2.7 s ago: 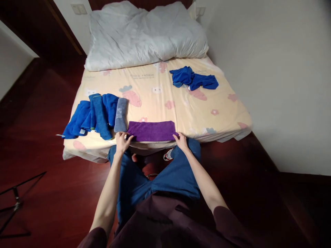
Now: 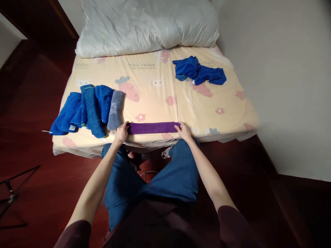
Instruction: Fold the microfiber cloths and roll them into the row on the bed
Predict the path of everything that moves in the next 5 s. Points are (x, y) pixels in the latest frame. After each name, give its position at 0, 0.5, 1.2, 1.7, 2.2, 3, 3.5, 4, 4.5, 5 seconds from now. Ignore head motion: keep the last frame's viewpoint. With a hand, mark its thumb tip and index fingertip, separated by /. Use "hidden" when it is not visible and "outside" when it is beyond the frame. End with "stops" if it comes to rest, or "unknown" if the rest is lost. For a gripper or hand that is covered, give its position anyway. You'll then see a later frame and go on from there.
purple microfiber cloth: (154, 128) (152, 128) (153, 128) (152, 130) (153, 127) (127, 112) (119, 99) (117, 105) (122, 109) (119, 105)
left hand: (128, 126)/(129, 122) (140, 133)/(140, 124) (134, 131)/(139, 125) (147, 131)/(145, 133) (143, 120)/(140, 122) unknown
right hand: (175, 125)/(176, 123) (169, 127)/(170, 120) (168, 132)/(161, 124) (163, 131)/(160, 123) (164, 134)/(161, 128) (131, 131)/(132, 126) (115, 119)/(119, 115) unknown

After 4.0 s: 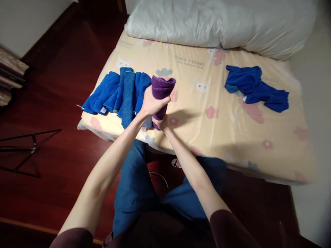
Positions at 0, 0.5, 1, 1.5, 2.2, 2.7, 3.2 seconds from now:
purple microfiber cloth: (161, 101) (159, 105) (157, 99) (148, 97) stops
left hand: (169, 99)/(160, 96) (167, 98)/(160, 97) (170, 93)/(167, 81) (160, 89)/(159, 86) (193, 127)/(199, 120) (192, 128)/(196, 121) (188, 164)/(192, 157)

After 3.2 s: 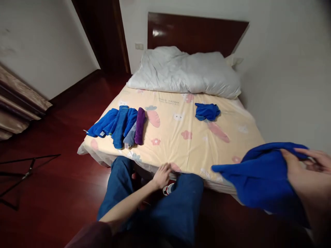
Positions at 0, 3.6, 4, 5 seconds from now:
blue microfiber cloth: hidden (92, 191) (130, 166) (201, 155)

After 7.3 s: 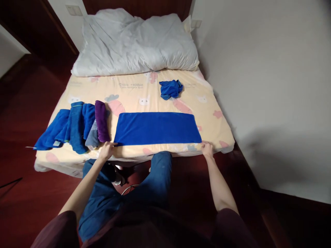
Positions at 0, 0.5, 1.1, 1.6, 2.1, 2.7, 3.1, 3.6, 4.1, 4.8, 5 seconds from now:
left hand: (114, 147)/(118, 145) (149, 130)/(148, 123) (147, 133)/(146, 125) (130, 133)/(126, 126) (146, 126)/(144, 118) (143, 120)/(139, 114) (131, 115)/(126, 110) (129, 116)/(123, 111) (118, 152)/(115, 143) (101, 179)/(95, 172) (102, 180)/(95, 172)
right hand: (204, 145)/(199, 143) (158, 124)/(159, 118) (157, 131)/(157, 124) (190, 130)/(194, 125) (173, 120)/(176, 114) (168, 120)/(168, 114) (188, 117)/(190, 112) (190, 117)/(193, 112) (195, 136)/(199, 132) (161, 167)/(162, 159) (157, 161)/(155, 157)

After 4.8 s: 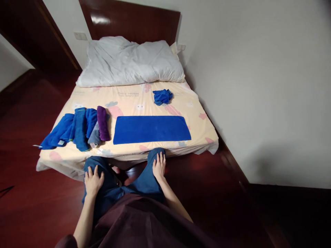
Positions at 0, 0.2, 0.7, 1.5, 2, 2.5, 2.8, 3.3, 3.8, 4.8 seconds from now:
blue microfiber cloth: (152, 129) (152, 129) (152, 129) (152, 129) (152, 129) (153, 129) (156, 125) (153, 108) (123, 116) (133, 116)
left hand: (102, 171)/(96, 165) (103, 172)/(97, 165) (105, 171)/(99, 165) (152, 116)/(154, 114) (154, 115)/(155, 114) (153, 113)/(154, 111) (154, 105)/(155, 104) (132, 77)/(131, 77) (82, 76)/(84, 71) (97, 88)/(97, 86)
right hand: (156, 159)/(157, 153) (152, 154)/(150, 151) (154, 144)/(154, 141) (152, 148)/(152, 139) (152, 146)/(153, 139) (153, 146)/(153, 141) (162, 138)/(161, 137) (183, 111)/(186, 108) (155, 109)/(160, 108) (167, 103)/(174, 101)

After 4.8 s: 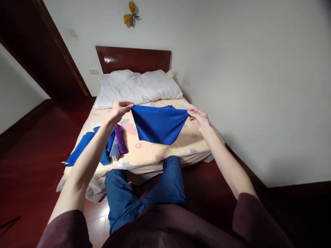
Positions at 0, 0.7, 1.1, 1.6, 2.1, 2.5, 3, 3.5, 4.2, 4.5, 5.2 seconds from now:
blue microfiber cloth: (159, 124) (158, 146) (156, 144) (149, 119) (149, 140) (148, 141) (148, 142) stops
left hand: (135, 105)/(133, 104) (132, 135)/(130, 135) (136, 122)/(133, 122) (132, 125)/(130, 122) (134, 153)/(133, 153) (133, 153)/(132, 155) (134, 155)/(131, 155) (138, 155)/(138, 154) (164, 152)/(167, 150) (165, 152)/(167, 151) (146, 151)/(144, 146)
right hand: (186, 111)/(190, 110) (189, 139)/(190, 136) (176, 123)/(178, 122) (171, 124)/(172, 124) (163, 149)/(165, 150) (164, 152)/(165, 153) (163, 154)/(164, 153) (162, 148)/(163, 150) (160, 129)/(161, 131) (161, 128)/(162, 130) (156, 133)/(156, 130)

